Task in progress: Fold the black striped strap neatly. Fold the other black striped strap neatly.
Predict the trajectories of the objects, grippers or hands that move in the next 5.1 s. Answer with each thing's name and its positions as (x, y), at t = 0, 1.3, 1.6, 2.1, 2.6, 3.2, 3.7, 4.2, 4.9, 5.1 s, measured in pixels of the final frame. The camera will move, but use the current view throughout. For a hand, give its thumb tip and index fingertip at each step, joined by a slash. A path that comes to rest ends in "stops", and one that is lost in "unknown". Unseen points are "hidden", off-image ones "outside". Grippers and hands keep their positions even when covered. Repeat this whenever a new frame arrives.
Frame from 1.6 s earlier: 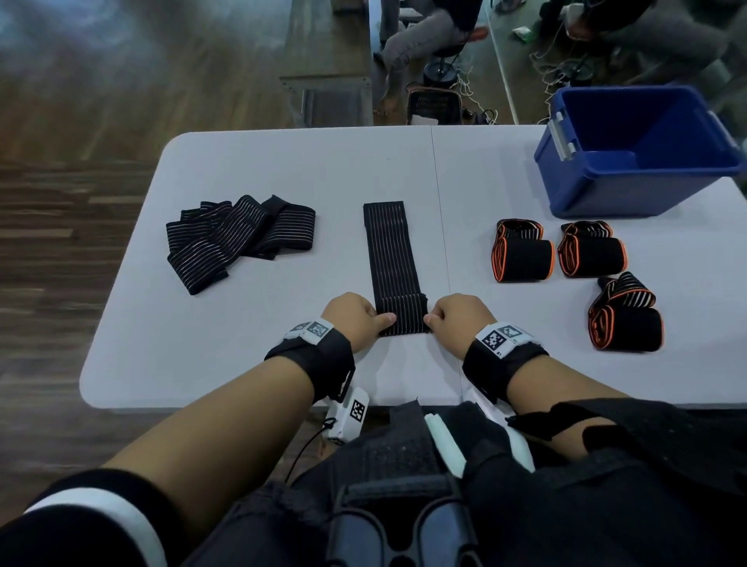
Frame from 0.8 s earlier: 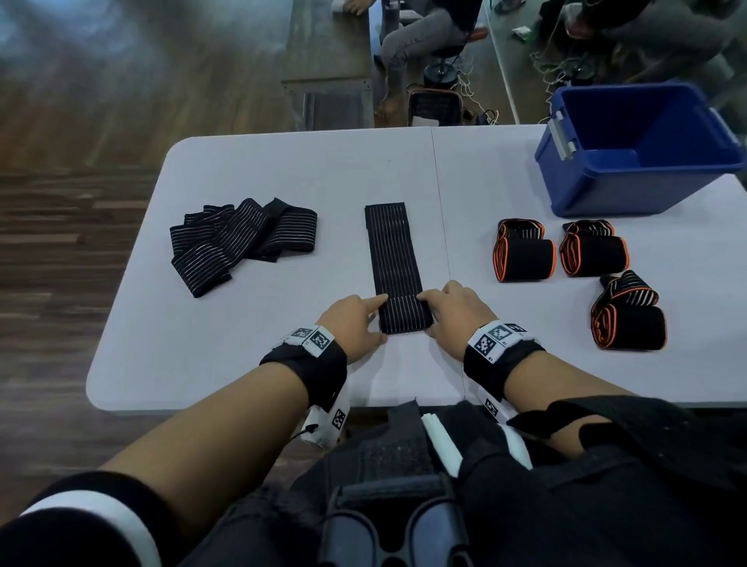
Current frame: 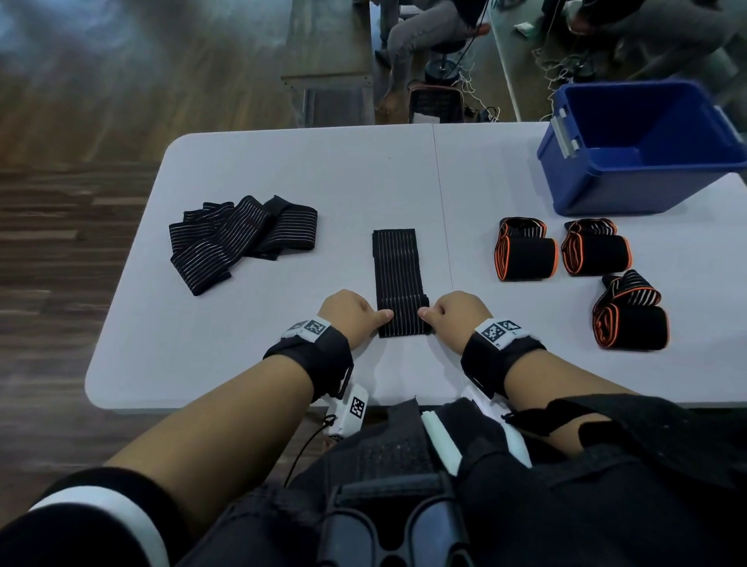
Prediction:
black striped strap: (400, 284) (399, 283) (395, 283) (388, 287) (391, 298) (449, 332) (534, 340) (572, 334) (558, 325) (558, 325)
left hand: (391, 310)/(372, 329) (393, 297)/(369, 321) (389, 297)/(363, 303) (386, 310)/(360, 283) (389, 320)/(386, 278) (428, 322)/(422, 309) (506, 323)/(501, 317) (539, 326)/(532, 312) (322, 271)/(317, 263) (250, 265)/(246, 258)
right hand: (422, 305)/(445, 328) (423, 294)/(432, 313) (415, 289)/(428, 297) (402, 299)/(405, 270) (411, 317)/(398, 277) (464, 317)/(471, 313) (568, 339)/(567, 344) (611, 333)/(610, 325) (398, 272)/(398, 268) (342, 267)/(341, 263)

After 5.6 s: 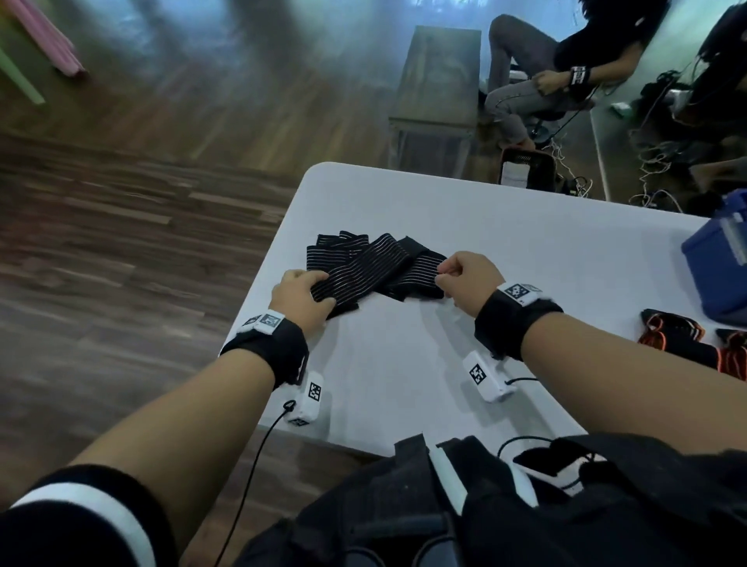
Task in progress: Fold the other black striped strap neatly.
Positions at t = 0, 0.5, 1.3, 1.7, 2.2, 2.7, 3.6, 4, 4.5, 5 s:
black striped strap: (363, 271) (362, 290) (414, 319) (432, 341) (423, 333) (455, 321) (639, 246) (671, 221) (590, 322) (550, 349)
left hand: (333, 301)/(327, 276) (336, 347)/(323, 313) (366, 299)/(363, 286) (362, 276)/(360, 262) (372, 269)/(389, 271) (434, 269)/(439, 254) (680, 147)/(728, 98) (732, 123)/outside (610, 185)/(637, 166) (537, 241)/(550, 227)
right hand: (439, 277)/(439, 275) (405, 253)/(409, 249) (461, 253)/(452, 245) (487, 288)/(468, 278) (421, 279)/(416, 272) (457, 253)/(466, 250) (711, 151)/outside (625, 298)/(644, 268) (562, 462)/(557, 427) (576, 493)/(573, 440)

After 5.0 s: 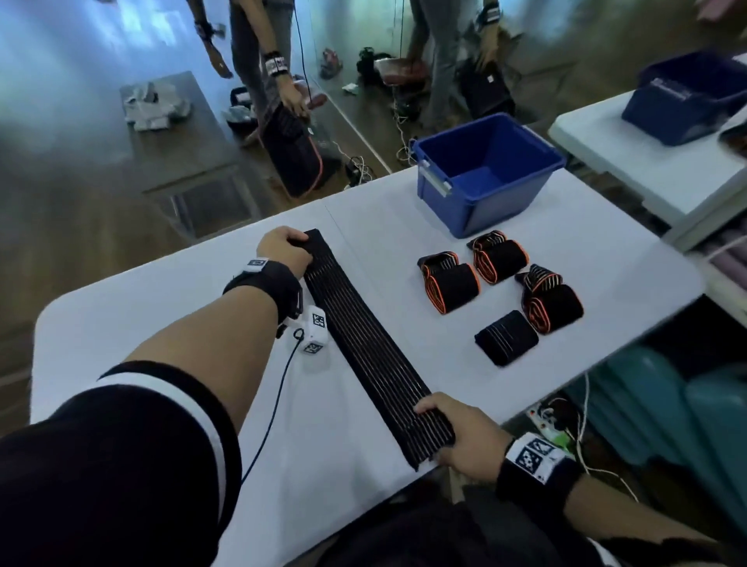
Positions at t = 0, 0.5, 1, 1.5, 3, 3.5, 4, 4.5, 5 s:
left hand: (307, 260)/(308, 244) (294, 270)/(280, 243) (357, 411)/(362, 395) (395, 445)/(387, 433) (389, 409)/(387, 409) (403, 440)/(390, 405) (381, 416)/(369, 404) (381, 407)/(370, 392) (401, 432)/(375, 391)
right hand: (440, 455)/(416, 413) (436, 444)/(411, 419) (443, 433)/(424, 408) (433, 418)/(436, 416) (414, 396)/(415, 398) (433, 428)/(409, 397) (423, 391)/(418, 376) (416, 403)/(416, 381) (427, 406)/(411, 379)

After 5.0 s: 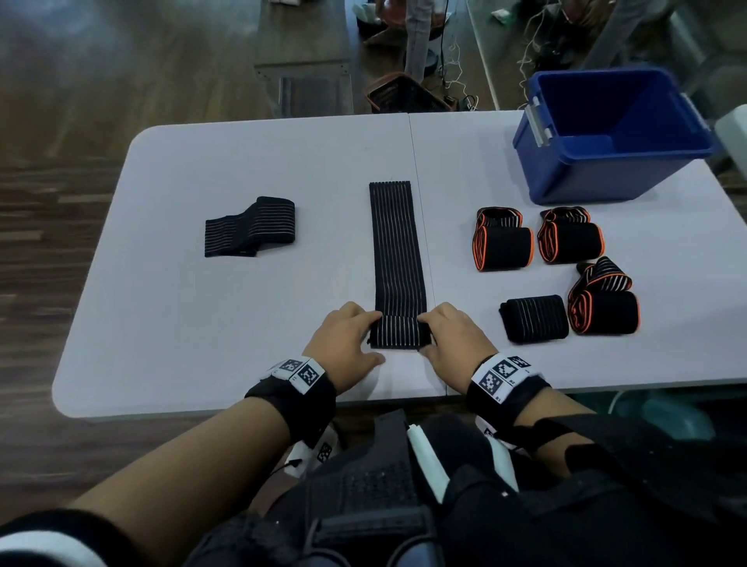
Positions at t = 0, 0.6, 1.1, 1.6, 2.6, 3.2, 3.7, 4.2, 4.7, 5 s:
black striped strap: (398, 267) (391, 276) (391, 275) (389, 280) (385, 288) (380, 295) (371, 290) (376, 293) (403, 300) (430, 315)
left hand: (386, 354)/(379, 310) (386, 322)/(367, 339) (388, 339)/(381, 305) (371, 315)/(357, 337) (371, 309)/(364, 317) (365, 301)/(352, 334) (366, 314)/(345, 285) (372, 325)/(366, 279) (391, 297)/(380, 279) (405, 310)/(395, 309)
right hand: (421, 344)/(417, 314) (421, 323)/(435, 308) (419, 340)/(420, 303) (422, 309)/(431, 333) (416, 305)/(421, 311) (403, 295)/(419, 312) (392, 303)/(380, 284) (399, 305)/(376, 279) (421, 304)/(427, 286) (440, 318)/(460, 315)

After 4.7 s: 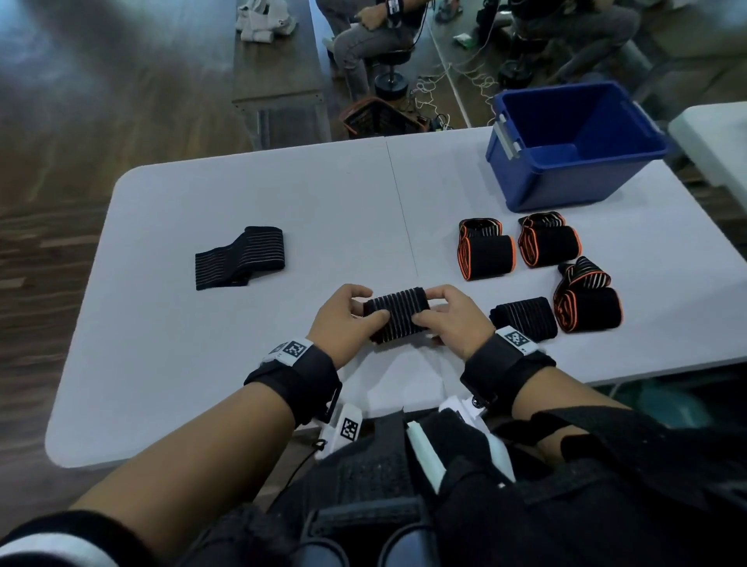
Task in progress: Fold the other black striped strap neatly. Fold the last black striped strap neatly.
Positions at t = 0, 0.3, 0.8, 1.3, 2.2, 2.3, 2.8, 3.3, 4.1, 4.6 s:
black striped strap: (397, 316) (422, 328) (453, 339) stops
black striped strap: (242, 258) (242, 258) (242, 258) (242, 258) (240, 254) (239, 253) (249, 257) (232, 241) (254, 158) (325, 142)
left hand: (385, 314)/(372, 297) (399, 325)/(389, 325) (433, 334)/(423, 331) (368, 296)/(361, 298) (219, 266)/(200, 259) (223, 270)/(203, 259) (233, 271)/(235, 275) (210, 235)/(195, 211) (224, 50)/(210, 2) (286, 59)/outside
right hand: (415, 318)/(418, 300) (434, 330)/(453, 325) (471, 333)/(482, 337) (453, 282)/(460, 280) (260, 246)/(269, 238) (258, 249)/(265, 243) (260, 260)/(267, 242) (263, 260)/(273, 219) (257, 69)/(247, 75) outside/(338, 37)

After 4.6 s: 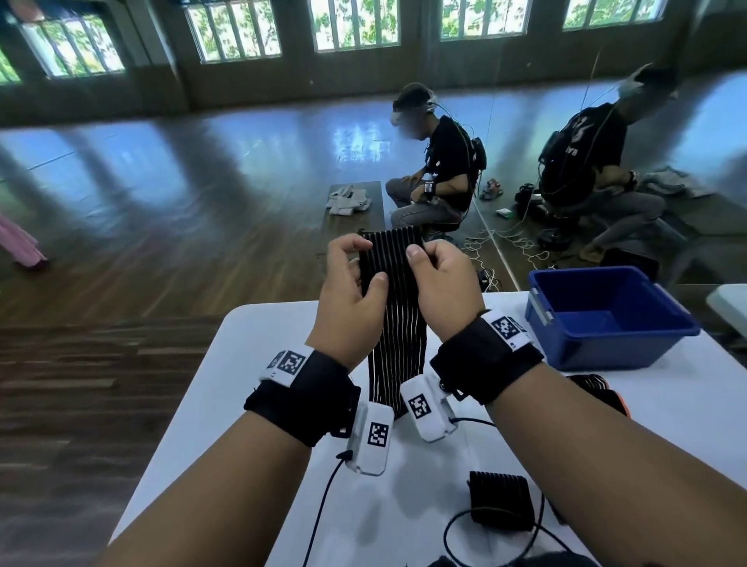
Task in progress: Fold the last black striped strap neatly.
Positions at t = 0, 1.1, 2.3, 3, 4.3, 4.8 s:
black striped strap: (396, 321) (355, 387) (389, 435) (387, 438) (384, 429) (384, 427)
left hand: (378, 275)/(373, 249) (332, 292)/(334, 266) (367, 364)/(363, 347) (364, 556)/(378, 526) (384, 517)/(372, 502) (389, 541)/(379, 504)
right hand: (412, 244)/(409, 261) (371, 488)/(361, 457) outside/(420, 519) (431, 560)/(417, 521) (405, 506)/(415, 491) (406, 536)/(409, 497)

